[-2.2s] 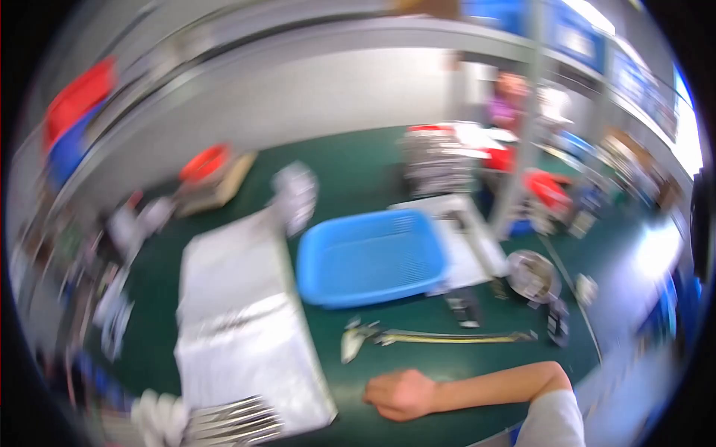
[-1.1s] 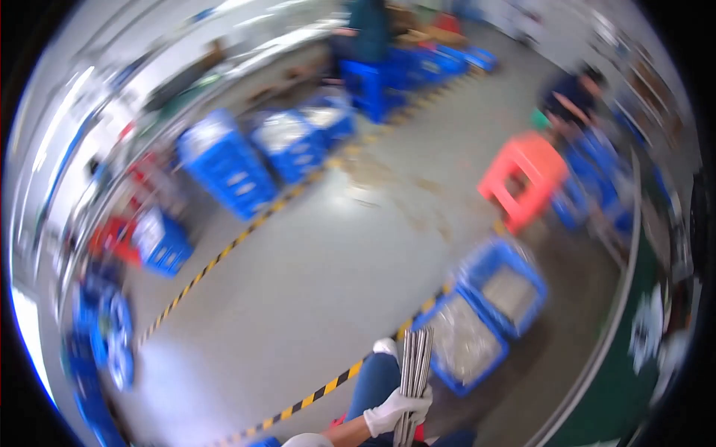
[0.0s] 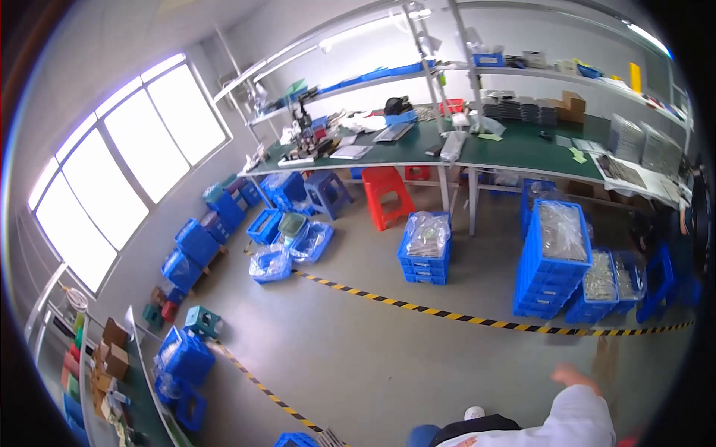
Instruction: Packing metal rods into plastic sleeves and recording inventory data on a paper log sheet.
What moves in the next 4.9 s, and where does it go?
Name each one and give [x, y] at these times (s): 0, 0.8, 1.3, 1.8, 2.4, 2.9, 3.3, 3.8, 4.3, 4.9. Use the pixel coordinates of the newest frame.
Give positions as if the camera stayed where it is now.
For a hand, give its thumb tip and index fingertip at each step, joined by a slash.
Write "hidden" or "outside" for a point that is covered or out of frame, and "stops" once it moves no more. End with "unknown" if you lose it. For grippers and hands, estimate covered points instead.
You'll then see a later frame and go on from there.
bundle of metal rods: [331, 439] [297, 283] [305, 219] [343, 166] [347, 156] stops
left hand: outside [301, 283]/[301, 286] [306, 218]/[307, 221] [345, 165]/[347, 167] [345, 156]/[346, 158] [346, 156]/[347, 158] [349, 159]/[353, 159] [351, 157]/[353, 157] [350, 156]/[352, 157] [349, 167]/[350, 164]
right hand: [550, 376]/[552, 374] [480, 339]/[483, 343] [397, 224]/[398, 226] [383, 236]/[387, 239] [350, 270]/[353, 274] [355, 232]/[358, 237] [358, 211]/[361, 214] [357, 169]/[355, 172] [386, 183]/[392, 178] [343, 155]/[349, 147]

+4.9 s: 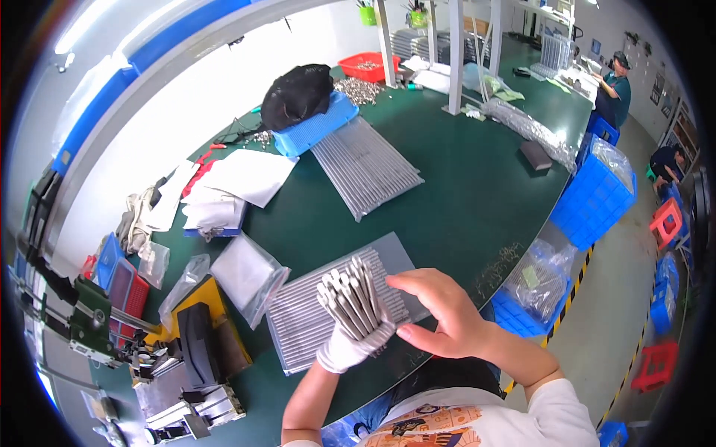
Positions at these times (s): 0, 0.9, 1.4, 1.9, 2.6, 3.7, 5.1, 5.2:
bundle of metal rods: [354, 306] [379, 318] [373, 323] [374, 334] [347, 335] [356, 335] [363, 326] [348, 326]
pair of metal rods: hidden hidden hidden [409, 329] [411, 300] [387, 334] [361, 307] hidden
left hand: [390, 328]/[386, 317] [414, 331]/[395, 303] [411, 332]/[389, 308] [409, 336]/[395, 323] [388, 329]/[374, 279] [394, 335]/[384, 323] [394, 328]/[380, 320] [391, 323]/[374, 319]
right hand: [402, 324]/[394, 283] [372, 350]/[381, 298] [371, 349]/[382, 307] [403, 327]/[426, 322] [487, 268]/[484, 263] [391, 333]/[398, 328] [409, 318]/[398, 341] [416, 321]/[408, 333]

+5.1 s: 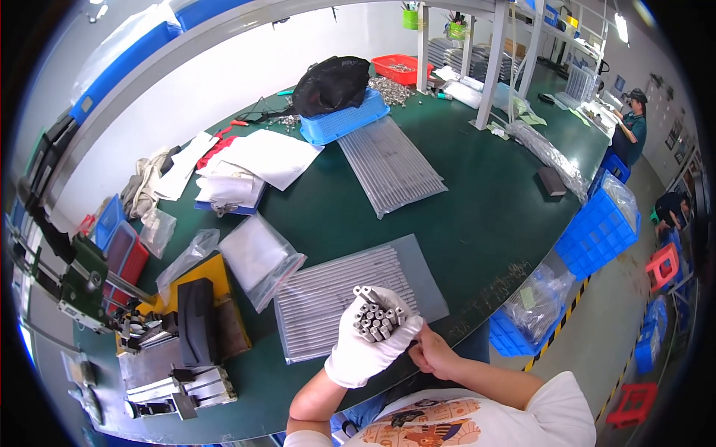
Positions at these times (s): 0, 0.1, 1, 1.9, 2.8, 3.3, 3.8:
bundle of metal rods: [377, 321] [372, 317] [394, 327] [385, 324] [369, 320] [367, 320] [382, 328]
small bunch of metal rods: hidden hidden hidden [441, 347] [456, 290] [402, 297] hidden
left hand: [417, 323]/[406, 314] [414, 318]/[400, 313] [430, 355]/[414, 293] [421, 336]/[416, 302] [418, 327]/[405, 285] [420, 324]/[399, 273] [415, 331]/[411, 315]
right hand: [418, 319]/[403, 341] [425, 322]/[414, 334] [396, 353]/[406, 343] [429, 350]/[443, 340] [502, 272]/[503, 283] [418, 320]/[424, 332] [424, 336]/[431, 364]

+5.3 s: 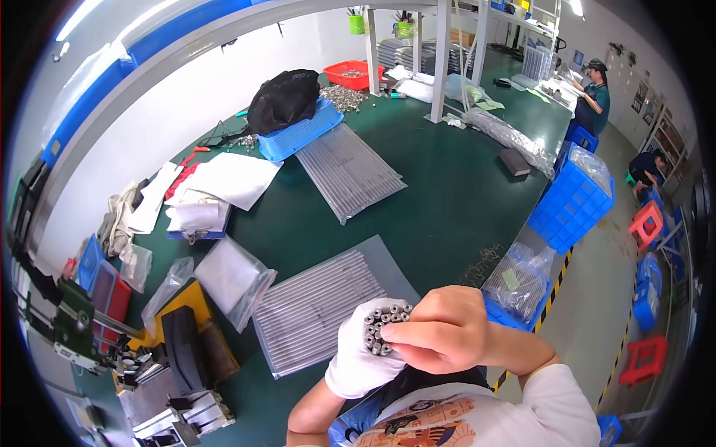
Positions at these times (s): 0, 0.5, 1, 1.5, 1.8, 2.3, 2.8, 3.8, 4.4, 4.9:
bundle of metal rods: [385, 330] [373, 323] [370, 311] [365, 312] [387, 345] [389, 341] [374, 316] [349, 330] [366, 347] [373, 333]
left hand: [416, 342]/[401, 310] [408, 331]/[386, 301] [405, 327]/[378, 299] [395, 322]/[369, 302] [412, 345]/[397, 330] [415, 350]/[406, 330] [401, 337]/[396, 313] [397, 340]/[396, 297] [400, 360]/[401, 345] [417, 331]/[399, 321]
right hand: [396, 339]/[390, 333] [376, 342]/[386, 327] [378, 340]/[383, 331] [361, 341]/[365, 300] [381, 370]/[363, 307] [394, 362]/[367, 313] [387, 332]/[380, 305] [550, 270]/[549, 264] [415, 330]/[401, 331] [396, 361]/[403, 309]

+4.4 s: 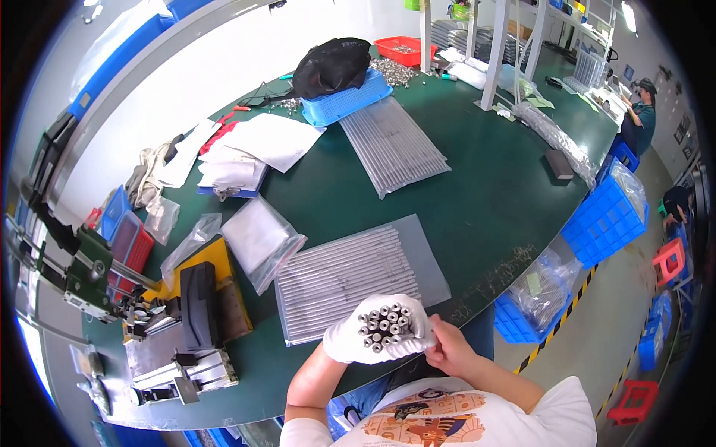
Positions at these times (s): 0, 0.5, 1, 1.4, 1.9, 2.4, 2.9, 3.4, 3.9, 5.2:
bundle of metal rods: [386, 327] [397, 314] [407, 302] [408, 299] [433, 300] [384, 316] [358, 309] [414, 317] [409, 312] [445, 298]
single metal rod: hidden hidden hidden [416, 327] [585, 300] [442, 312] [402, 317] hidden hidden hidden
left hand: [420, 348]/[424, 332] [442, 320]/[425, 307] [442, 324]/[434, 306] [442, 329]/[426, 288] [448, 308]/[443, 302] [427, 323]/[427, 309] [415, 322]/[397, 313] [398, 295]/[369, 271] [465, 305]/[449, 300] [478, 310]/[468, 310]
right hand: [436, 317]/[423, 316] [418, 349]/[438, 296] [418, 321]/[412, 302] [424, 329]/[432, 321] unknown

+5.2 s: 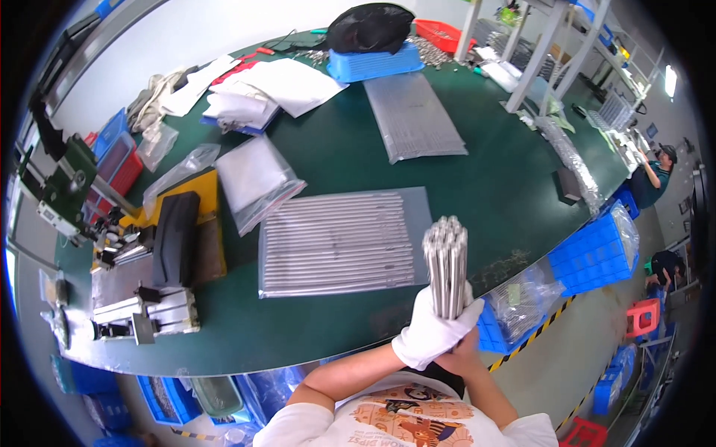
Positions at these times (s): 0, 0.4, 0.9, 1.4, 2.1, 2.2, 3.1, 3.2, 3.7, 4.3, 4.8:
bundle of metal rods: [447, 279] [389, 311] [332, 285] [327, 275] [320, 262] [357, 245] [376, 263] [390, 282] [432, 311] [482, 352] [462, 339]
clear plastic sleeve of rods: [345, 241] [345, 241] [330, 240] [344, 228] [385, 252] [407, 252] stops
left hand: [482, 299]/[473, 297] [417, 325]/[408, 315] [323, 339]/[315, 328] [287, 294]/[280, 298] [336, 264]/[337, 257] [358, 258]/[354, 250] [386, 270]/[384, 262] [396, 289]/[394, 282] [447, 335]/[444, 332] [446, 319]/[459, 294] [449, 320]/[460, 313]
right hand: [431, 343]/[442, 308] [460, 324]/[464, 302] [399, 272]/[418, 268] [399, 240]/[406, 251] [446, 296]/[435, 307] [458, 306]/[446, 318] [490, 299]/[499, 280] [483, 318]/[505, 287] [441, 362]/[448, 345] [471, 395]/[478, 387] [470, 390]/[474, 380]

